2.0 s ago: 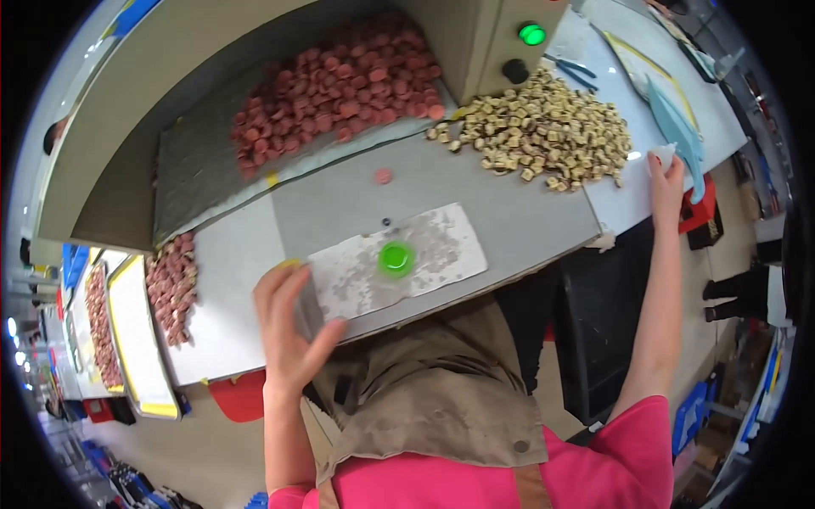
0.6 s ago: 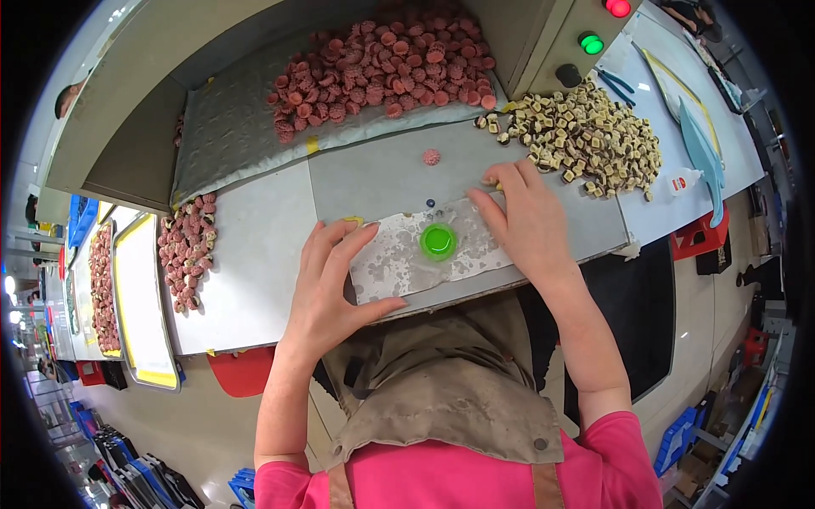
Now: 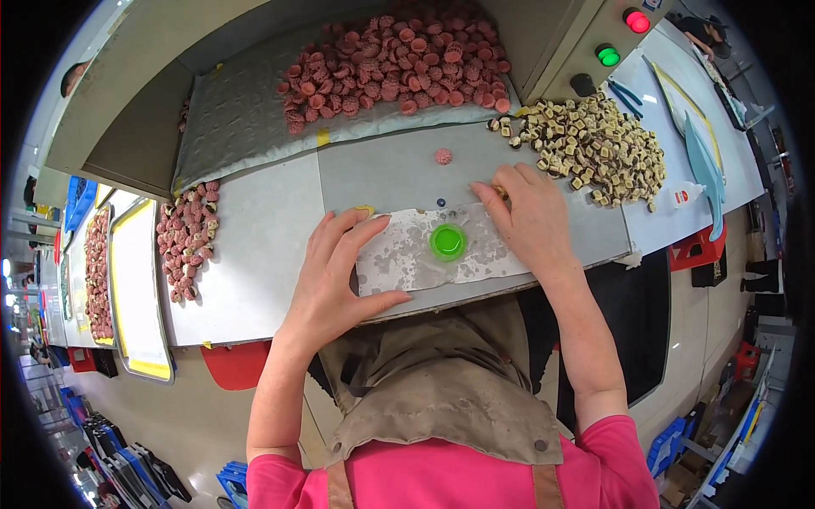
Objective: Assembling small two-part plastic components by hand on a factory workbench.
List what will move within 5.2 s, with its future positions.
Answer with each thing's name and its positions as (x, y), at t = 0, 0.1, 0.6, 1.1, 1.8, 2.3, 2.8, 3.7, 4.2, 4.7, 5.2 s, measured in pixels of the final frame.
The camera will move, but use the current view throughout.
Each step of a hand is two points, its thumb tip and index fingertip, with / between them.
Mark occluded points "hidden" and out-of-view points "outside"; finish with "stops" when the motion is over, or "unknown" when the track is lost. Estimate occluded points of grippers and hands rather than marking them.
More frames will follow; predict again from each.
left hand: (398, 296)/(380, 222) (398, 296)/(381, 221) (391, 285)/(386, 207) (389, 284)/(386, 208) (393, 291)/(382, 228) (404, 297)/(388, 217) (416, 296)/(404, 208) (420, 288)/(407, 209) (417, 275)/(416, 208) (427, 264)/(414, 212) (426, 266)/(409, 203)
right hand: (482, 189)/(503, 193) (483, 191)/(503, 195) (493, 199)/(511, 206) (495, 201)/(511, 209) (480, 181)/(498, 188) (475, 181)/(494, 187) (447, 187)/(465, 188) (439, 187)/(458, 188) unknown

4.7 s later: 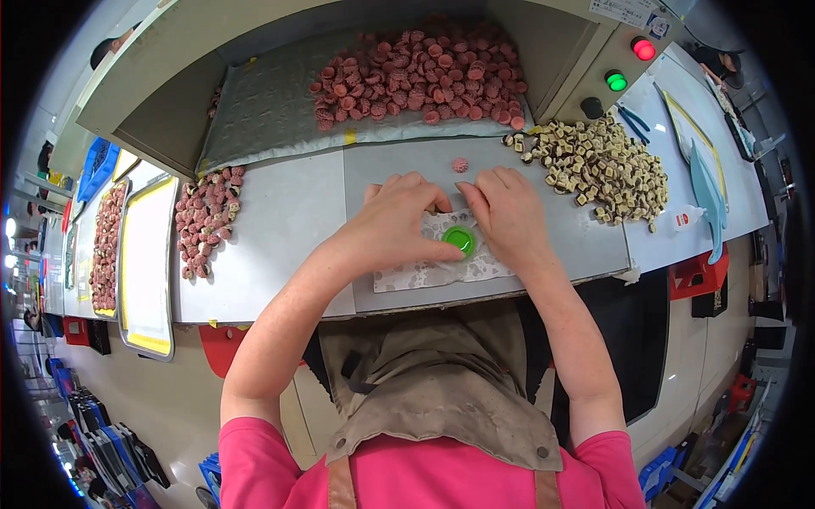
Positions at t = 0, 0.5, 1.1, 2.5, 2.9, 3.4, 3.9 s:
stained white paper sheet: (453, 257) (453, 256) (443, 242) stops
left hand: (451, 258)/(441, 210) (451, 259)/(439, 200) (390, 274)/(391, 267) (408, 153)/(409, 137) (401, 117)/(398, 100) (316, 200)/(326, 177) (398, 233)/(408, 211)
right hand: (468, 189)/(484, 193) (468, 188)/(484, 192) (511, 233)/(516, 228) (533, 169)/(533, 160) (510, 174)/(510, 163) (493, 183)/(492, 174) (510, 186)/(508, 173)

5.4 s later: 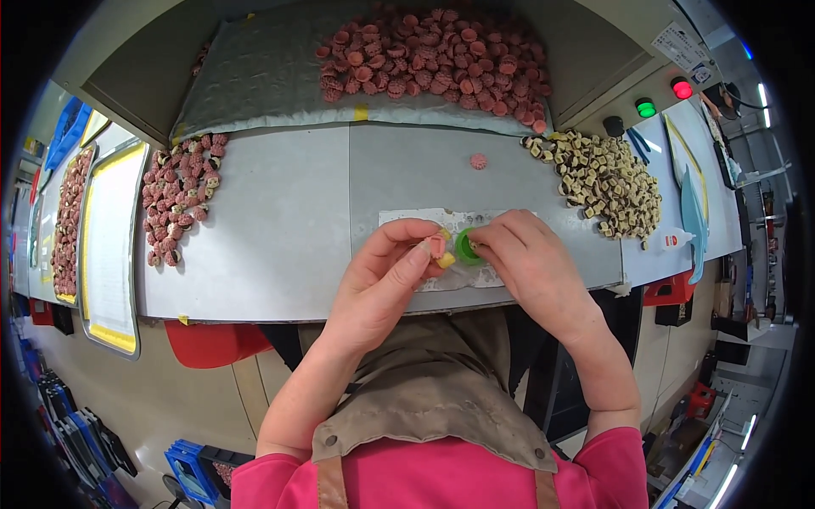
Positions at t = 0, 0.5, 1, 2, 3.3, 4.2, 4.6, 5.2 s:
pink textured plastic shell: (436, 246) (437, 247) (447, 253) (444, 269) (441, 272) (213, 196) stops
cream and brown plastic piece: (472, 242) (475, 245) (470, 245) (453, 271) (451, 277) hidden hidden hidden
pink textured plastic shell: (479, 162) (479, 162) (479, 162) (479, 162) (479, 162) (421, 186) (393, 198) (412, 242)
cream and brown plastic piece: hidden hidden hidden hidden hidden (529, 141) (524, 164) (485, 166)
left hand: (419, 251)/(429, 223) (423, 256)/(433, 227) (428, 255)/(444, 233) (430, 265)/(441, 227) (443, 259)/(450, 225) (466, 168)/(470, 150) (384, 205)/(390, 190) (391, 247)/(409, 220)
right hand: (486, 253)/(483, 238) (488, 252)/(484, 237) (477, 258)/(476, 237) (453, 292)/(462, 247) (467, 297)/(458, 262) (532, 148)/(537, 135) (528, 175)/(528, 159) (482, 176)/(485, 155)

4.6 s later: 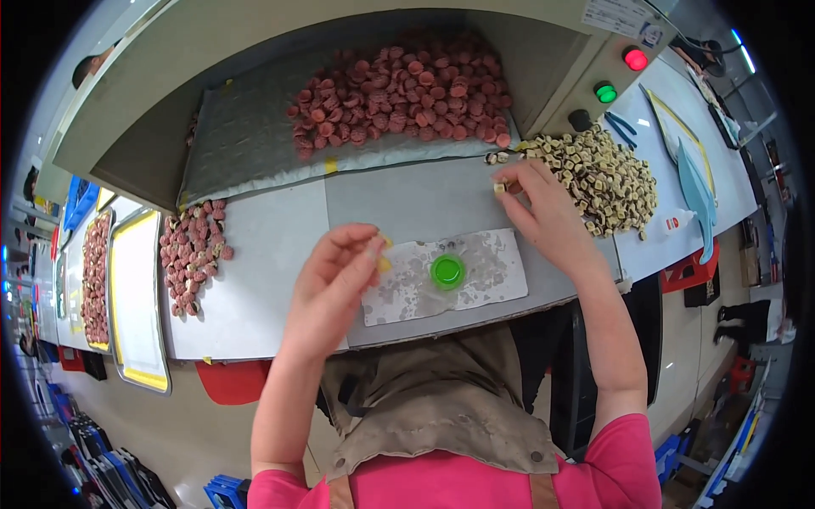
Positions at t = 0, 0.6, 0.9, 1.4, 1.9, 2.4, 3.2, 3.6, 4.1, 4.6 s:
pink textured plastic shell: (378, 244) (388, 285) (380, 285) (376, 279) (378, 282) (381, 280) (388, 286) stops
cream and brown plastic piece: (500, 187) (462, 196) (457, 196) (453, 201) (441, 262) (445, 266) (450, 272) (440, 277) (404, 284) (402, 289)
left hand: (366, 254)/(372, 238) (377, 292)/(392, 264) (366, 287)/(385, 263) (362, 283)/(379, 259) (369, 288)/(381, 261) (374, 287)/(386, 260) (380, 293)/(394, 268) (382, 292)/(394, 268) (378, 288)/(397, 273) (386, 299)/(397, 276)
right hand: (505, 198)/(503, 181) (461, 207)/(461, 186) (461, 209)/(460, 183) (464, 208)/(458, 195) (459, 264)/(451, 249) (454, 287)/(441, 276) (466, 281)/(455, 265) (454, 283)/(446, 268) (421, 291)/(407, 273) (414, 299)/(404, 282)

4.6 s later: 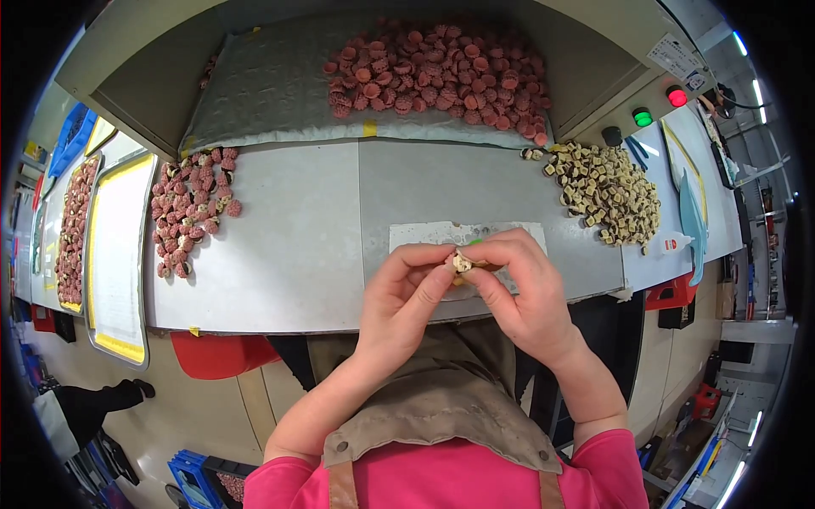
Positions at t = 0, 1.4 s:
pink textured plastic shell: (452, 263) (469, 276)
left hand: (443, 272)/(452, 250) (458, 268)/(462, 234)
right hand: (471, 276)/(470, 255) (473, 294)/(470, 263)

